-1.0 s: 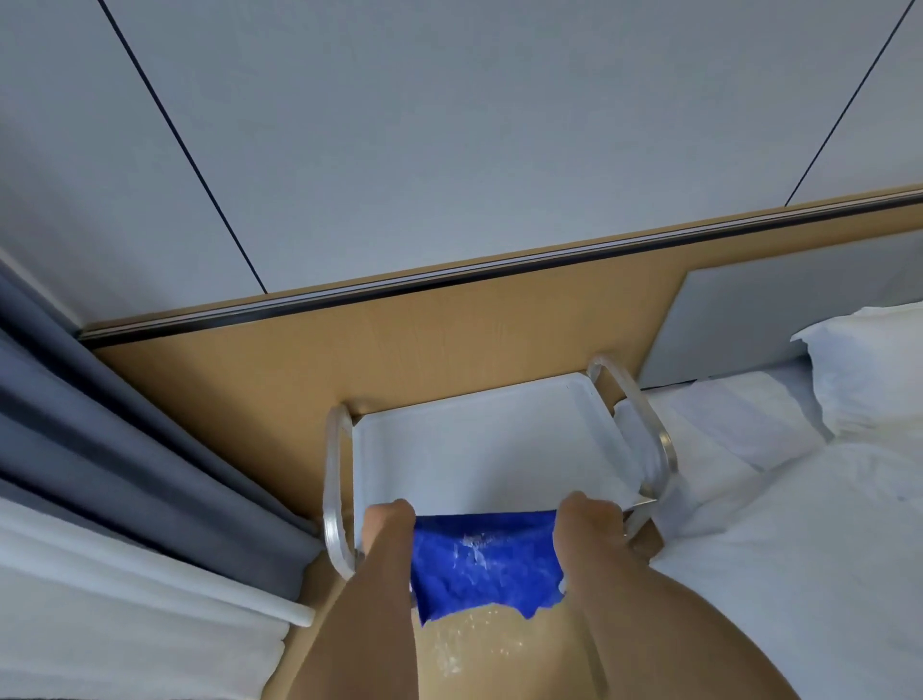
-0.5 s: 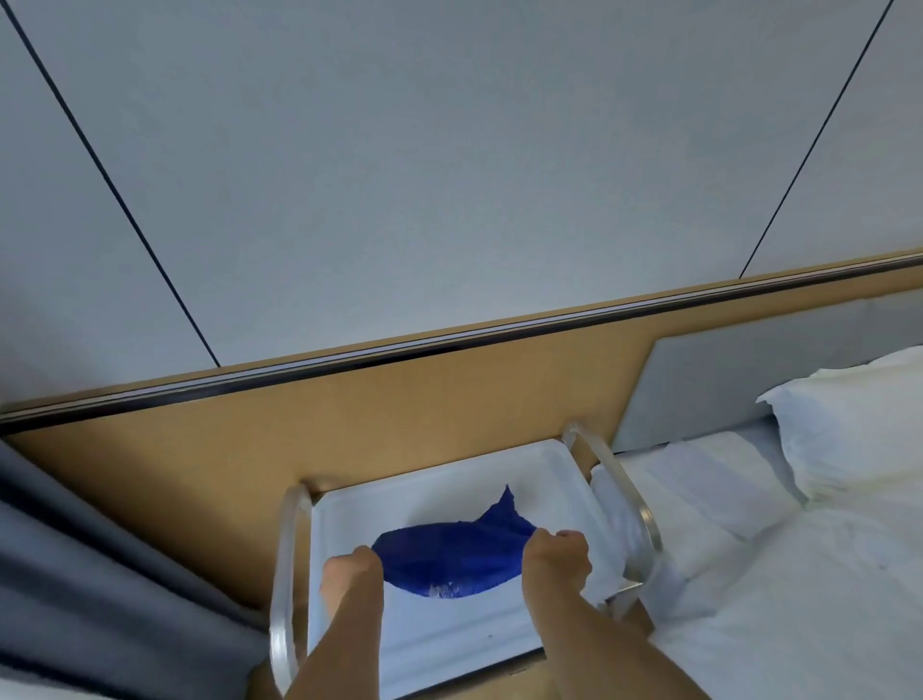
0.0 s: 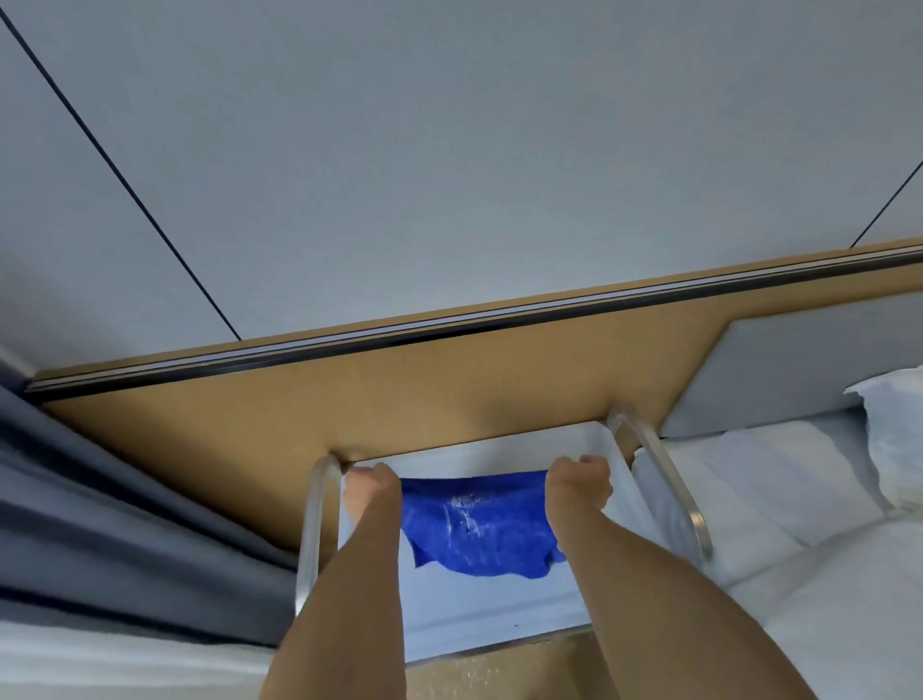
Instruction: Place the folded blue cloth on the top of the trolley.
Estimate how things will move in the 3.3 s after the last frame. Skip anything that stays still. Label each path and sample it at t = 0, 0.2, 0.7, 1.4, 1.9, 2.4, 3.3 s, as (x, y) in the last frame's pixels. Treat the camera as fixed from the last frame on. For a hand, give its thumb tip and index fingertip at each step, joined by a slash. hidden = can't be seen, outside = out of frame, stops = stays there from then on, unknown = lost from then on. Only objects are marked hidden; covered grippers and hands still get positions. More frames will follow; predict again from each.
blue cloth: (477, 522) (462, 458) (474, 537) (480, 506) (479, 512) (517, 500) (505, 486)
left hand: (374, 471)/(377, 476) (369, 432)/(371, 432) (385, 554)/(386, 563) (408, 517)/(400, 526) (416, 535)/(412, 538) (510, 495)/(506, 495) (481, 500)/(480, 494)
right hand: (567, 466)/(580, 461) (557, 420)/(564, 410) (562, 558)/(569, 562) (537, 517)/(536, 517) (516, 536)/(519, 527) (550, 527)/(548, 527) (523, 495)/(530, 495)

